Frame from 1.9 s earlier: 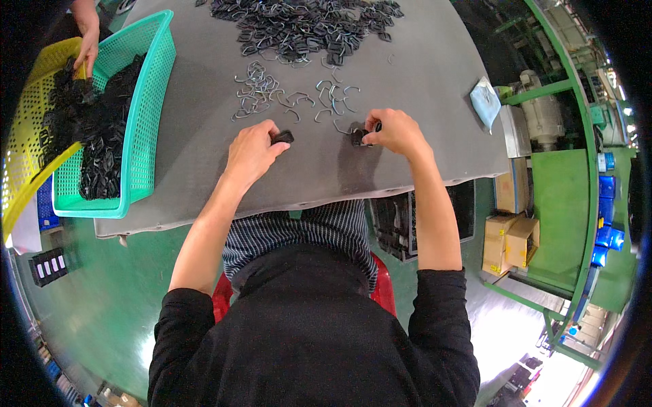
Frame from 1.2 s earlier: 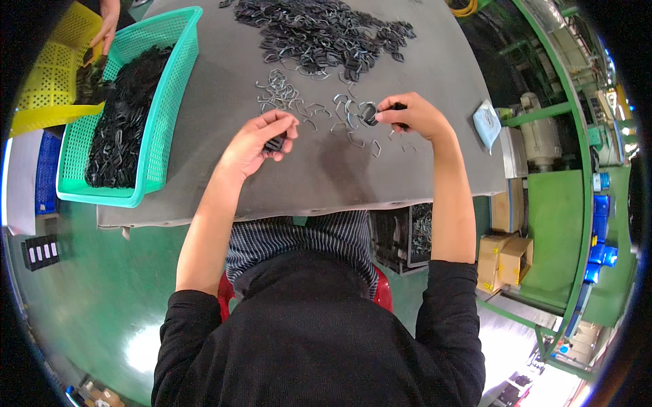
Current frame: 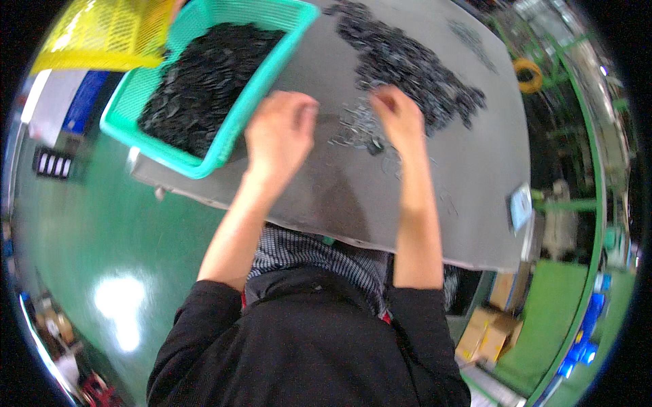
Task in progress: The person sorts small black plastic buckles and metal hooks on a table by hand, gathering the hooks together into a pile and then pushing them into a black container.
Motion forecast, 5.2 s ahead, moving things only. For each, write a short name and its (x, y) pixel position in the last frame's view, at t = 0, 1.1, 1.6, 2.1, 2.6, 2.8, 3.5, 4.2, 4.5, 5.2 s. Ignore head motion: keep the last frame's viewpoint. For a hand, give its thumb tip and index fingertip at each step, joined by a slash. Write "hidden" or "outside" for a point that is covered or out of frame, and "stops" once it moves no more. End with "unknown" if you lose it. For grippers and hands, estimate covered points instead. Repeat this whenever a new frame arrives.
bunch of metal hooks: (359, 126) (359, 126) (359, 126) (359, 126) (359, 126) (359, 126) (386, 164) (428, 172) (482, 248) hidden
pile of black buckles with hooks: (407, 69) (407, 69) (407, 69) (407, 69) (407, 69) (407, 69) (407, 69) (407, 69) (407, 69) (410, 90)
black plastic buckle: (375, 147) (375, 147) (375, 147) (384, 138) (355, 117) hidden hidden hidden hidden hidden
left hand: (310, 109)/(307, 106) (216, 85)/(213, 86) (346, 119)/(344, 102) (393, 140)/(397, 136) (347, 121)/(352, 109) (260, 82)/(265, 69) (390, 148)/(394, 126) (344, 119)/(351, 112) (376, 144)/(379, 141) (437, 64)/(428, 50)
right hand: (371, 101)/(377, 96) (375, 138)/(380, 130) (373, 141)/(382, 137) (388, 126)/(390, 124) (372, 116)/(374, 106) (377, 143)/(379, 138) (396, 147)/(409, 132) (418, 168)/(425, 153) (473, 247)/(482, 238) (480, 106)/(485, 103)

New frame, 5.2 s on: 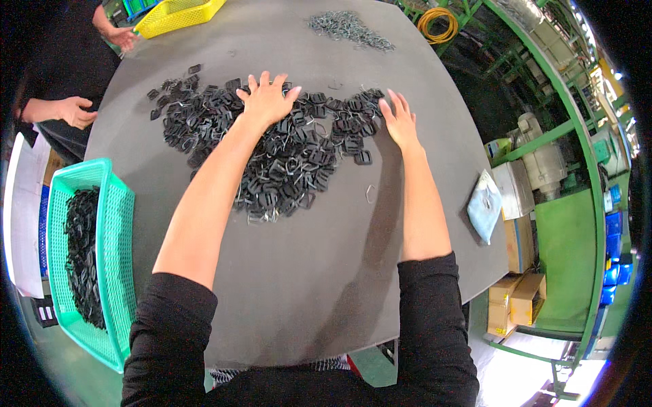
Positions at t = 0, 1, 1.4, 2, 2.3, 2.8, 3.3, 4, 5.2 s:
pile of black buckles with hooks: (280, 142) (219, 235) (224, 224) (232, 208) stops
handful of black buckles: hidden hidden hidden (172, 244) (166, 245) (147, 268) (145, 279) (144, 240) hidden
handful of black buckles: hidden hidden hidden (249, 222) (242, 224) (197, 252) (202, 216) (192, 200) hidden
left hand: (296, 89)/(281, 77) (245, 310)/(226, 288) (197, 253)/(181, 234) (168, 244)/(171, 235) (158, 241)/(166, 234) (142, 247)/(153, 241) (139, 256)/(146, 247) (154, 228)/(143, 229) (111, 309)/(104, 301)
right hand: (382, 104)/(390, 93) (263, 226)/(257, 205) (261, 253)/(263, 231) (244, 230)/(247, 213) (240, 237)/(243, 218) (195, 263)/(200, 240) (192, 218)/(201, 207) (192, 197)/(200, 183) (71, 269)/(68, 224)

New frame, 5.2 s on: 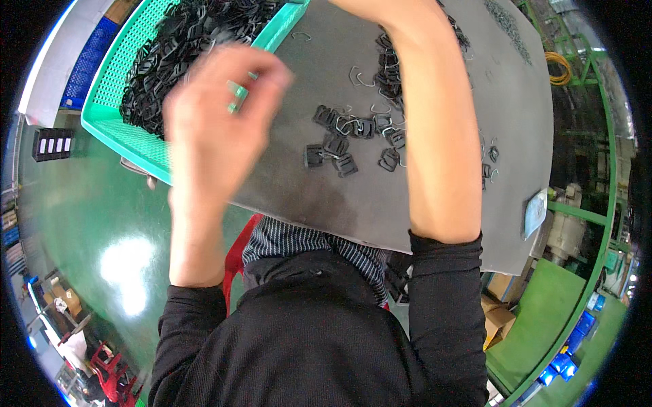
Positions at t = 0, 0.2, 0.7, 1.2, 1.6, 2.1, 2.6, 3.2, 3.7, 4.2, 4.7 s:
handful of black buckles: hidden (323, 124) (345, 116) (366, 110) (345, 99) (336, 120) (313, 101) (309, 95) (313, 153) (305, 185) (298, 220)
handful of black buckles: hidden hidden (430, 114) (445, 133) (402, 138) (386, 156) (330, 141) (345, 166) (371, 153) (368, 137) hidden
left hand: (279, 76)/(272, 64) (324, 122)/(326, 108) (353, 91)/(347, 100) (372, 109)/(358, 116) (344, 103)/(329, 106) (338, 128)/(323, 114) (315, 102)/(305, 97) (305, 92)/(305, 100) (318, 163)/(301, 144) (308, 136)/(301, 157) (315, 224)/(298, 203)
right hand: outside (365, 131)/(365, 105) (424, 119)/(427, 105) (449, 134)/(448, 126) (400, 140)/(414, 139) (383, 157)/(398, 155) (326, 149)/(345, 133) (343, 170)/(357, 161) (358, 156)/(370, 153) (367, 136)/(380, 132) (321, 123)/(331, 105)

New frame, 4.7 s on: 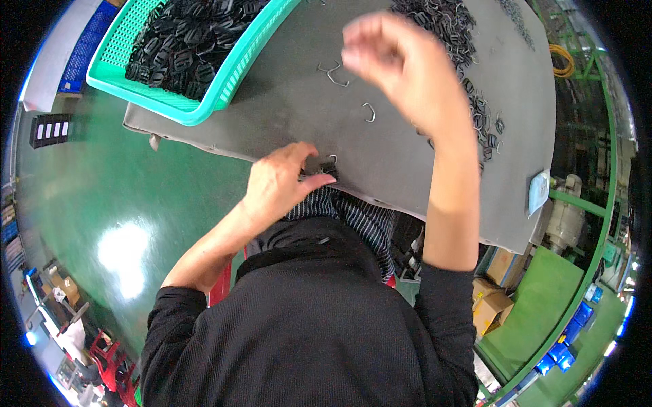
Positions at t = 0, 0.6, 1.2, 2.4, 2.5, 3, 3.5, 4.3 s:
handful of black buckles: (311, 173) (316, 158) hidden hidden hidden hidden hidden hidden
handful of black buckles: hidden hidden hidden (387, 35) (374, 48) (372, 58) (415, 68) (378, 33)
handful of black buckles: hidden hidden hidden (467, 69) (461, 85) (469, 100) (452, 84) (439, 94)
left hand: (328, 177)/(312, 156) (332, 169)/(322, 155) (206, 16)/(206, 8) (400, 47)/(396, 40) (386, 55)/(381, 51) (380, 56)/(375, 53) (427, 75)/(407, 60) (377, 41)/(371, 24)
right hand: (348, 59)/(357, 46) (353, 160)/(356, 152) (431, 118)/(466, 113) (459, 70)/(466, 69) (459, 86)/(463, 84) (473, 100)/(473, 90) (444, 86)/(450, 87) (430, 103)/(442, 92)

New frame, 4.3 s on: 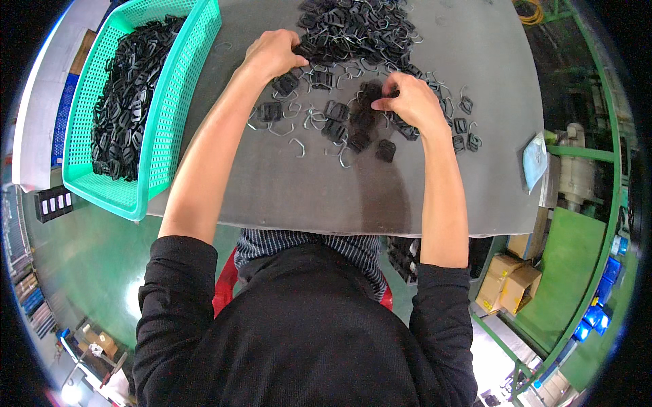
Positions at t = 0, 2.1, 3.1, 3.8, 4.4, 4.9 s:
handful of black buckles: hidden (269, 97) (309, 93) (319, 120) (327, 143) (317, 140)
handful of black buckles: hidden hidden (403, 101) (395, 125) (378, 145) (413, 120)
left hand: (303, 60)/(293, 44) (271, 103)/(267, 92) (315, 89)/(302, 85) (327, 125)/(315, 116) (333, 142)/(324, 127) (335, 132)/(341, 128)
right hand: (376, 108)/(390, 89) (289, 68)/(301, 58) (409, 98)/(413, 101) (381, 129)/(387, 124) (372, 147)/(392, 145) (407, 118)/(416, 119)

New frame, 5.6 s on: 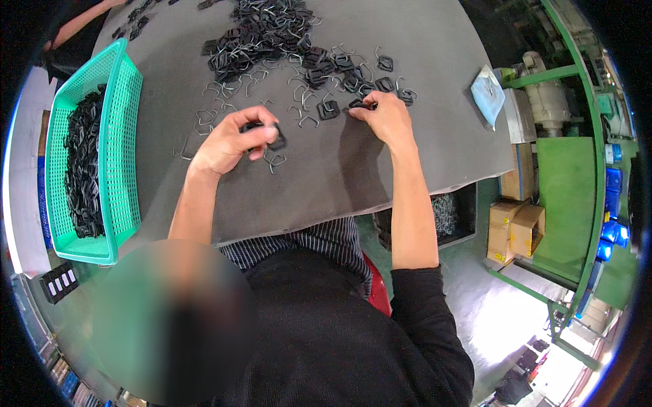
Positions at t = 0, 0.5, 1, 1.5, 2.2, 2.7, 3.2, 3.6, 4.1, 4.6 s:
handful of black buckles: (269, 135) (325, 113) (281, 84) (352, 108) (255, 119) hidden hidden hidden hidden hidden
handful of black buckles: (362, 105) (383, 98) (405, 75) (385, 89) (315, 91) hidden hidden hidden hidden hidden
small cluster of black buckles with hooks: hidden (337, 69) (337, 69) (337, 69) (337, 69) (337, 69) (332, 81) (313, 108) stops
left hand: (271, 130)/(271, 127) (321, 114)/(307, 108) (300, 86)/(292, 93) (359, 101)/(368, 99) (256, 127)/(245, 127) (133, 109)/(125, 93) (318, 98)/(324, 72) (290, 74)/(294, 61) (306, 88)/(294, 81) (291, 42)/(300, 47)
right hand: (355, 109)/(368, 102) (373, 105)/(389, 98) (388, 75)/(391, 73) (385, 98)/(388, 84) (281, 92)/(292, 84) (186, 83)/(189, 41) (335, 96)/(338, 71) (353, 68)/(359, 59) (354, 36)/(357, 30) (336, 75)/(346, 71)

